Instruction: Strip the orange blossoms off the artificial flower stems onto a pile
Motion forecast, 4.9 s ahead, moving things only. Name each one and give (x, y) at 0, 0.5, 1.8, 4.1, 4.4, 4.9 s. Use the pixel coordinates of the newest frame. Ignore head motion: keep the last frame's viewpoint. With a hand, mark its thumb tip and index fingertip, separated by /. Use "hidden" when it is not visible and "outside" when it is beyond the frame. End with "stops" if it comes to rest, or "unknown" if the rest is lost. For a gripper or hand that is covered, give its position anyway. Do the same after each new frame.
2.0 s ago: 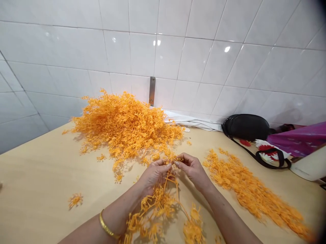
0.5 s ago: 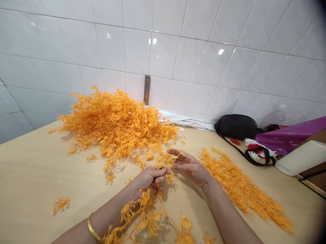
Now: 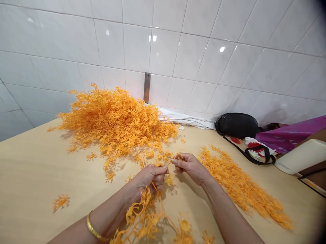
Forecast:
orange artificial flower stem: (150, 211) (152, 214) (169, 228) (148, 206) (169, 230) (156, 218)
left hand: (169, 166)/(165, 172) (171, 167)/(167, 172) (181, 179)/(179, 183) (174, 220)/outside (198, 174)/(195, 185) (179, 176)/(168, 184)
right hand: (173, 161)/(175, 165) (190, 143)/(190, 150) (235, 171)/(234, 168) unknown

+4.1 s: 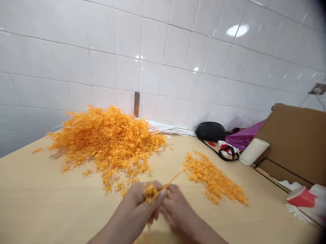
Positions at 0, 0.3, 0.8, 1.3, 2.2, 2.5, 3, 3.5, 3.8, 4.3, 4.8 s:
orange artificial flower stem: (152, 195) (166, 218) (155, 215) (157, 212) (165, 185) (169, 186) (164, 190) (163, 186) (164, 184) (156, 175) (164, 177)
left hand: (169, 199)/(160, 223) (183, 172)/(182, 182) (170, 178)/(162, 186) (167, 166)/(168, 171) (163, 161)/(162, 158) (163, 167)/(164, 166) (161, 164)/(165, 165) (159, 161)/(160, 158) (158, 160)/(157, 161) (153, 156)/(149, 160) (158, 162)/(155, 161)

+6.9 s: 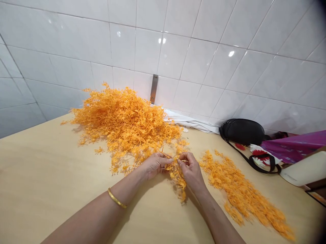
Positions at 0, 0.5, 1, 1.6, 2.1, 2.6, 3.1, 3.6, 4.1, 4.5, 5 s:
orange artificial flower stem: (176, 175) (176, 176) (186, 173) (177, 173) (176, 173) (175, 164) (175, 163) (175, 163) (177, 167) stops
left hand: (175, 162)/(172, 159) (176, 165)/(175, 163) (176, 165)/(173, 166) (167, 152)/(172, 156) (167, 151)/(174, 153) (172, 158)/(172, 160) (168, 153)/(169, 153) (169, 153)/(171, 158) (167, 151)/(166, 153) (171, 155)/(168, 158) (173, 156)/(171, 160)
right hand: (180, 161)/(180, 161) (177, 161)/(175, 156) (207, 150)/(206, 153) (241, 154)/(239, 153) (188, 183)/(188, 170) (190, 172)/(182, 165) (169, 172)/(168, 179) (167, 162)/(168, 167) (149, 203)/(148, 209) (170, 171)/(175, 169) (166, 164)/(169, 169)

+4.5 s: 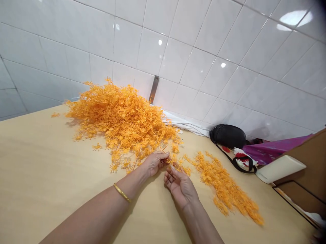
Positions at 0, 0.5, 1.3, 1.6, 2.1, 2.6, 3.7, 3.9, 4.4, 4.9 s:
orange artificial flower stem: (176, 165) (176, 166) (171, 165) (174, 169) (172, 168) (175, 167) (169, 169) (170, 170) (165, 166) (168, 165)
left hand: (170, 154)/(168, 156) (173, 155)/(170, 159) (167, 152)/(167, 155) (167, 154)/(167, 156) (167, 154)/(167, 156) (168, 151)/(168, 156) (171, 155)/(168, 155) (171, 156)/(169, 155) (163, 152)/(161, 153) (164, 149)/(165, 149)
right hand: (170, 168)/(174, 167) (166, 162)/(168, 166) (148, 184)/(149, 192) (205, 223)/(201, 218) (192, 204)/(187, 199) (165, 163)/(164, 166) (198, 204)/(194, 194) (209, 200)/(204, 186) (182, 168)/(175, 163) (170, 172)/(170, 166)

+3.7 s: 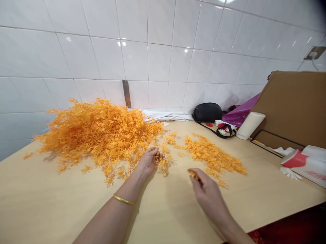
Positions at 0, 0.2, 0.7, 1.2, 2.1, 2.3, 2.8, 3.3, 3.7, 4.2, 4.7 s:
orange artificial flower stem: (162, 161) (162, 162) (157, 161) (160, 158) (157, 153) (157, 152) (162, 154) (158, 153) (157, 155) (172, 156) (163, 156)
left hand: (159, 149)/(157, 150) (160, 150)/(158, 149) (153, 148)/(151, 150) (152, 146)/(153, 145) (156, 149)/(153, 151) (155, 149)/(152, 150) (160, 150)/(158, 152) (155, 147)/(153, 150) (161, 152)/(159, 152) (174, 151)/(175, 155) (165, 156)/(165, 152)
right hand: (190, 179)/(186, 173) (199, 172)/(193, 163) (174, 156)/(167, 154) (163, 164)/(162, 158) (171, 158)/(168, 158) (176, 155)/(169, 148) (164, 154)/(164, 154) (172, 156)/(172, 157) (199, 157)/(204, 158) (186, 154)/(183, 155) (203, 176)/(197, 164)

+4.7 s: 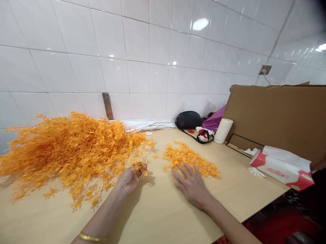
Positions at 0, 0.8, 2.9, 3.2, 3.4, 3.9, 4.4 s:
orange artificial flower stem: (140, 167) (139, 167) (128, 170) (140, 169) (142, 168) (138, 165) (142, 165)
right hand: (178, 184)/(173, 172) (160, 156)/(160, 158) (133, 170)/(134, 176) (153, 159)/(158, 163) (146, 160)/(149, 156) (141, 163)/(140, 169) (152, 163)/(149, 156)

